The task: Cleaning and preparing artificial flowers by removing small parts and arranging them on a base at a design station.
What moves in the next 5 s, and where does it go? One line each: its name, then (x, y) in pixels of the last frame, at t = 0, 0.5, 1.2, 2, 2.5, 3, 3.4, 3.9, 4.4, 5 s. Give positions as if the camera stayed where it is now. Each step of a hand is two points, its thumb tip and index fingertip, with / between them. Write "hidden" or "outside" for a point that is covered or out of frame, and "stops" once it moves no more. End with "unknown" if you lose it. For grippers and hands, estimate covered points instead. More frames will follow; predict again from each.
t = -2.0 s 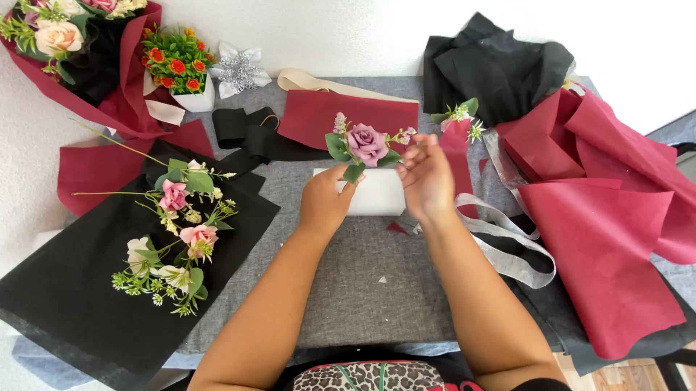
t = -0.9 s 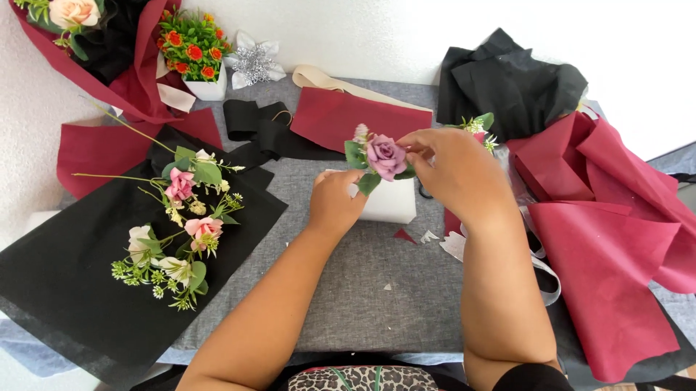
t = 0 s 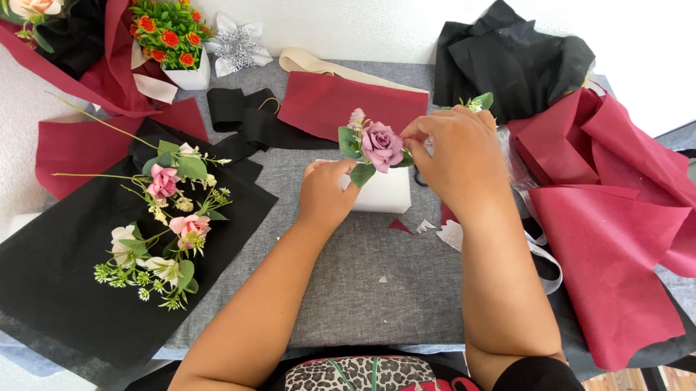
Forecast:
right hand: (414, 142)/(405, 137) (421, 143)/(413, 135) (412, 145)/(401, 135) (414, 150)/(403, 135) (419, 150)/(408, 141) (415, 143)/(404, 136) (413, 143)/(402, 136) (408, 143)/(396, 131) stops

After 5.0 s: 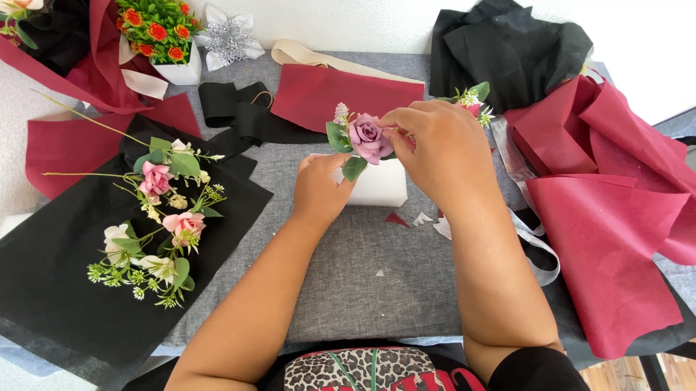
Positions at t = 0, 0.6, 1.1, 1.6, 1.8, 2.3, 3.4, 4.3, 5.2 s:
right hand: (396, 136)/(385, 124) (397, 135)/(386, 125) (396, 133)/(385, 127) (391, 134)/(386, 133) (400, 121)/(388, 114) (411, 138)/(402, 131) (389, 155)/(377, 151) (383, 153)/(374, 150) (381, 133)/(373, 124)

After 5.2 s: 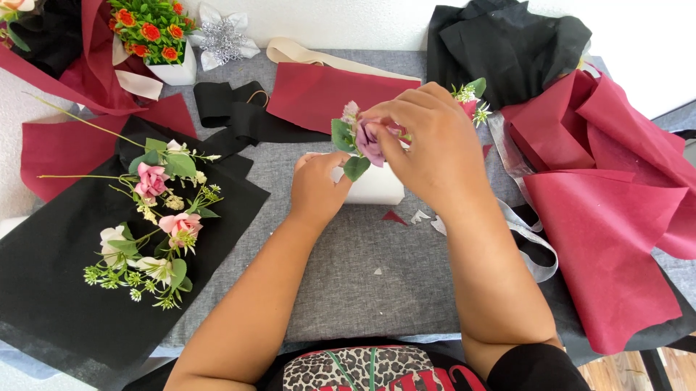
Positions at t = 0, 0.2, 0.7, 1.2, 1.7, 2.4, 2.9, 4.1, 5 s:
right hand: (376, 131)/(367, 122) (367, 139)/(363, 125) (366, 138)/(360, 129) (363, 138)/(362, 136) (405, 128)/(396, 123) (402, 132)/(393, 124) (396, 128)/(387, 120) (391, 136)/(387, 131) (393, 130)/(382, 122)

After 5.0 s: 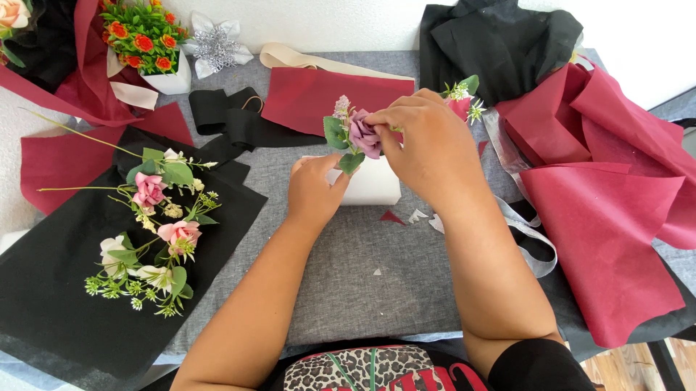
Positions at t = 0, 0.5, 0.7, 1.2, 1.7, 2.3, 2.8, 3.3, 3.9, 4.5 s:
right hand: (383, 131)/(373, 124) (391, 137)/(385, 127) (390, 136)/(384, 124) (391, 134)/(383, 125) (388, 135)/(381, 131) (402, 129)/(395, 121) (394, 138)/(387, 128) (388, 127)/(368, 120) (378, 132)/(369, 124) (371, 138)/(366, 128)

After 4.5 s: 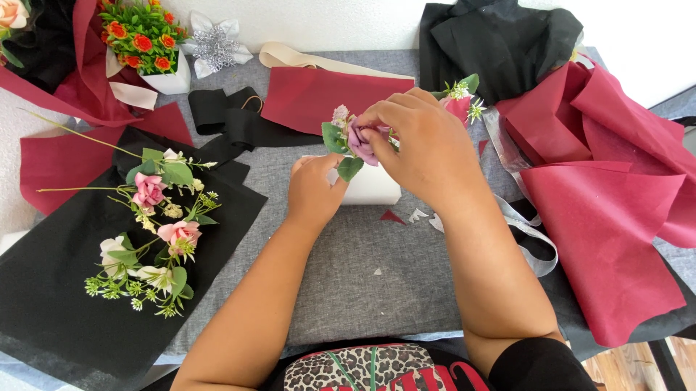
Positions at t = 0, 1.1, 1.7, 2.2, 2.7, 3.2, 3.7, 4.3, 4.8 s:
purple artificial rose sprig with leaves: (364, 141) (365, 141) (361, 139) (355, 135) (355, 139) (351, 140) (358, 133) (354, 128) (354, 127)
right hand: (371, 137)/(365, 127) (358, 141)/(357, 138) (379, 132)/(368, 129) (374, 127)/(361, 121) (378, 140)/(377, 140) (371, 149)/(377, 150) (371, 153)/(372, 144) (373, 149)/(368, 146) (385, 132)/(378, 126)

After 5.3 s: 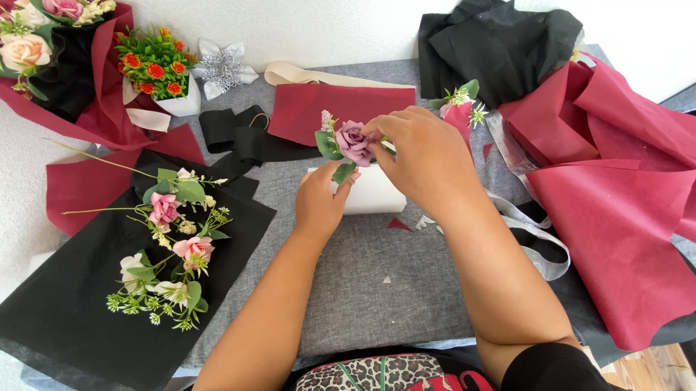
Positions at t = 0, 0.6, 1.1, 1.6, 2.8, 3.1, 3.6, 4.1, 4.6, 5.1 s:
right hand: (376, 149)/(370, 140) (381, 138)/(375, 131) (384, 146)/(378, 131) (384, 145)/(380, 136) (382, 142)/(377, 133) (382, 140)/(375, 131) (379, 142)/(375, 134) (381, 143)/(375, 135) (378, 142)/(376, 138) (410, 114)/(407, 109)

